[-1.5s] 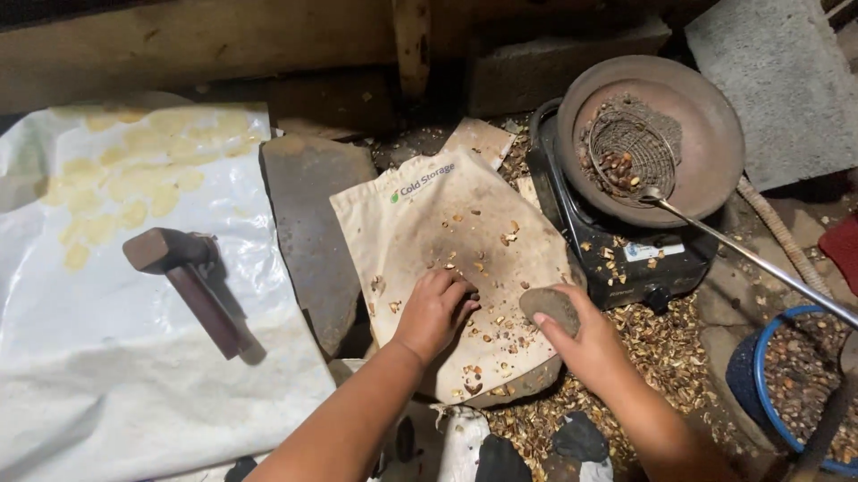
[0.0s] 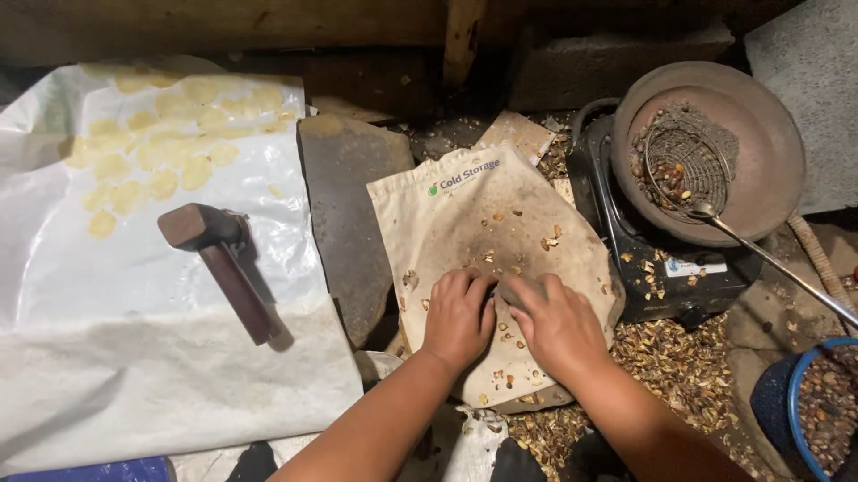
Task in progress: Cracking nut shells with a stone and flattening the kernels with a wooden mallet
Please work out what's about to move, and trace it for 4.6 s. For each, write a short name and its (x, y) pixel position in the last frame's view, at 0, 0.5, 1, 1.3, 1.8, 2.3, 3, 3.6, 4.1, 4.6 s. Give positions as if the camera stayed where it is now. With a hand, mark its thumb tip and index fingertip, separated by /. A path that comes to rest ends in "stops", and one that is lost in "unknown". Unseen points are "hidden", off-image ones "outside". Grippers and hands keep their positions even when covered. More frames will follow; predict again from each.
dark rounded stone: (523, 293) (519, 299) (526, 284) (513, 297) (512, 277) (510, 278) (507, 294) (505, 274) (499, 281) (513, 284)
left hand: (494, 302)/(495, 283) (495, 295)/(489, 288) (481, 295)/(480, 284) (489, 298)/(480, 290) (473, 298)/(474, 281) (488, 298)/(480, 287) (482, 294)/(475, 288) (465, 294)/(464, 280) (476, 303)/(467, 284) (459, 296)/(458, 288)
right hand: (514, 311)/(511, 277) (517, 321)/(515, 287) (520, 294)/(529, 264) (510, 318)/(507, 285) (508, 294)/(514, 262) (510, 300)/(511, 262) (504, 318)/(497, 283) (501, 290)/(507, 258) (496, 306)/(498, 267) (511, 302)/(519, 272)

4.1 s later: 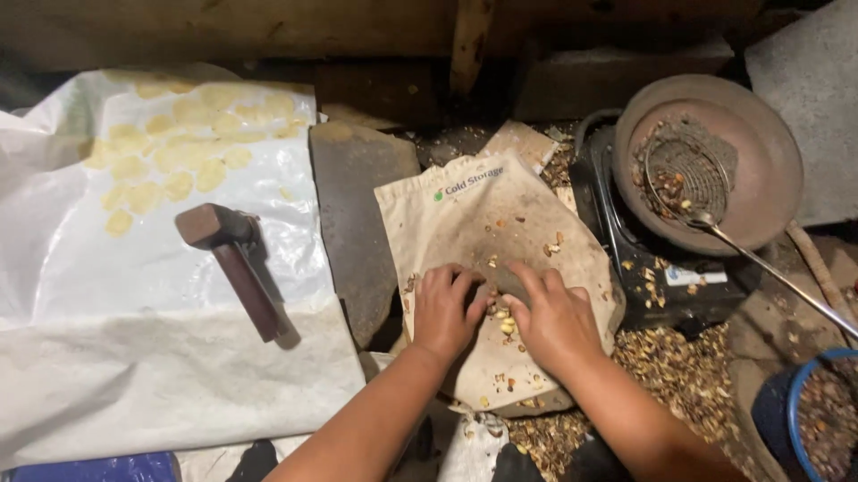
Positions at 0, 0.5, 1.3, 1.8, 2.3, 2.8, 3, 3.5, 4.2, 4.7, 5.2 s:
dark rounded stone: (511, 283) (525, 286) (518, 284) (502, 295) (507, 288) (498, 272) (496, 271) (497, 290) (491, 274) (472, 285) (488, 284)
left hand: (488, 303)/(480, 284) (471, 295)/(471, 287) (470, 291)/(469, 287) (468, 299)/(469, 283) (481, 293)/(468, 287) (461, 298)/(461, 281) (458, 291)/(460, 281) (474, 288)/(466, 282) (453, 288)/(461, 275) (465, 305)/(447, 269) (469, 309)/(455, 271)
right hand: (508, 305)/(510, 268) (522, 302)/(531, 274) (512, 302)/(522, 270) (500, 318)/(488, 287) (504, 311)/(498, 281) (496, 289)/(500, 256) (494, 285)/(498, 257) (499, 313)/(492, 282) (487, 295)/(486, 268) (468, 305)/(461, 277) (484, 309)/(469, 276)

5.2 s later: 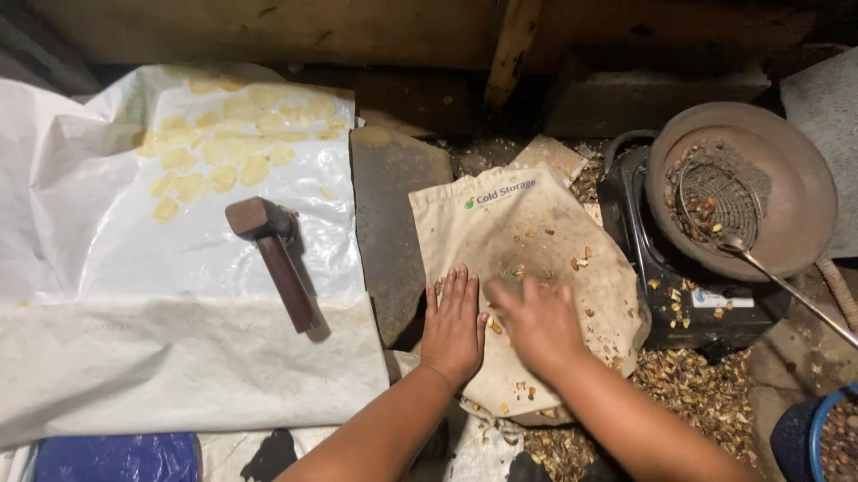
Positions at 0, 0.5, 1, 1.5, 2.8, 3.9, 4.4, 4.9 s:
dark rounded stone: (507, 291) (587, 298) stops
handful of yellow nut kernels: hidden (538, 326) (538, 326) (538, 326) hidden (534, 351) (545, 352) (544, 351)
left hand: (487, 315)/(474, 277) (478, 328)/(467, 287) (475, 358)/(472, 316) (505, 332)/(505, 317) (480, 326)/(482, 345) (504, 308)/(510, 303) (468, 309)/(475, 321) (508, 357)/(508, 360)
right hand: (503, 314)/(490, 281) (576, 400)/(574, 391) (540, 437)/(557, 443) (543, 462)/(539, 444) (532, 342)/(531, 342) (550, 355)/(549, 347) (574, 337)/(569, 341) (545, 365)/(538, 343)

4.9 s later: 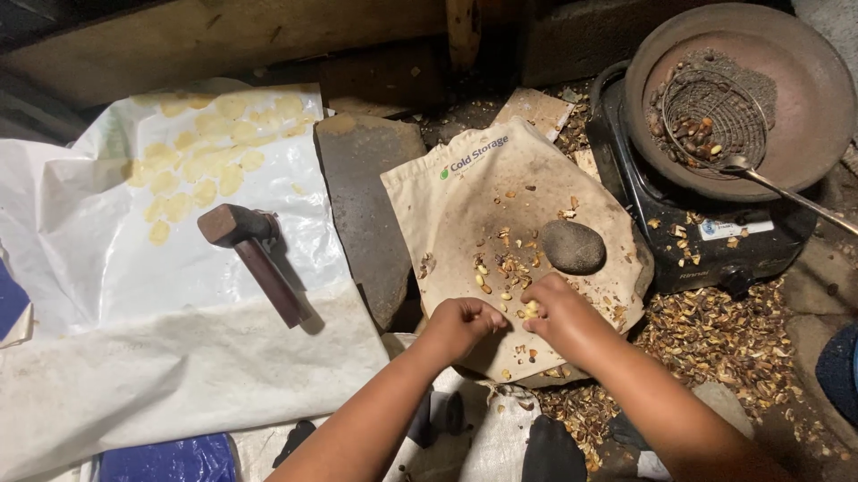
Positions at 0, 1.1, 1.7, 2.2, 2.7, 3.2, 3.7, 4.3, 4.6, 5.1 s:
handful of yellow nut kernels: (530, 309) hidden (442, 301) (439, 297) (453, 301) (428, 314) (447, 313) (455, 326) (375, 216) (218, 246)
left hand: (499, 320)/(501, 323) (451, 279)/(469, 284) (443, 276)/(444, 285) (432, 270)/(447, 274) (442, 275)/(466, 273) (425, 281)/(428, 294) (436, 290)/(450, 290) (443, 299)/(466, 296) (368, 166)/(393, 175) (216, 232)/(223, 238)
right hand: (535, 323)/(527, 302) (510, 311)/(502, 301) (499, 346)/(498, 337) (500, 283)/(499, 280) (482, 293)/(465, 283) (510, 267)/(505, 261) (504, 277)/(500, 271) (514, 280)/(511, 264) (546, 264)/(539, 242) (275, 261)/(302, 240)

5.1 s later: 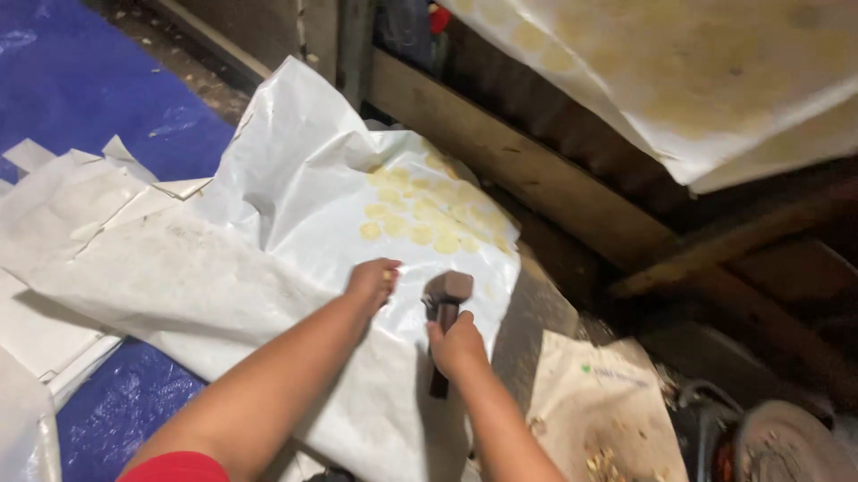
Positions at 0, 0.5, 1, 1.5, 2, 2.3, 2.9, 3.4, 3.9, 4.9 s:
wooden mallet: (446, 305) (480, 340) (545, 247) (483, 276) (488, 268) (499, 253) (466, 267) (462, 268) (528, 203) (451, 258)
left hand: (392, 263)/(394, 271) (427, 275)/(435, 267) (463, 287)/(456, 279) (435, 283)/(435, 280) (438, 273)/(437, 270) (426, 287)/(428, 269) (426, 281)/(424, 278) (425, 274)/(425, 272) (433, 276)/(438, 255) (392, 264)/(401, 256)
right hand: (432, 327)/(456, 327) (470, 363)/(490, 353) (521, 273)/(542, 265) (474, 290)/(500, 292) (472, 283)/(493, 295) (493, 266)/(510, 276) (458, 285)/(477, 295) (454, 289)/(478, 290) (510, 225)/(515, 239) (446, 277)/(465, 281)

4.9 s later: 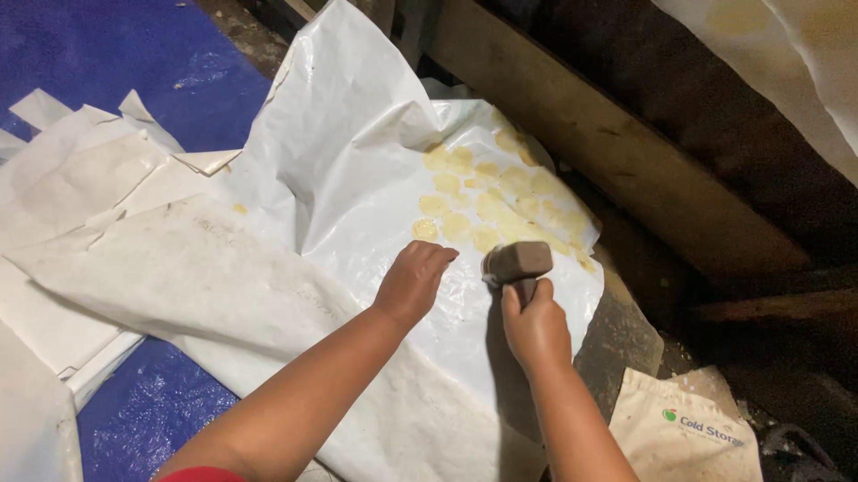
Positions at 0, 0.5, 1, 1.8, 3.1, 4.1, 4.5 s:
wooden mallet: (520, 270) (563, 244) (597, 224) (514, 243) (473, 256) (477, 242) (520, 165)
left hand: (444, 266)/(455, 256) (458, 274)/(465, 256) (462, 261)/(478, 250) (411, 272)/(409, 257) (411, 264)/(412, 259) (408, 258)/(409, 256) (402, 255)/(397, 242)
right hand: (510, 292)/(530, 297) (529, 260)/(554, 265) (571, 252)/(589, 273) (498, 266)/(524, 274) (463, 278)/(488, 285) (459, 270)/(488, 276) (494, 201)/(511, 208)

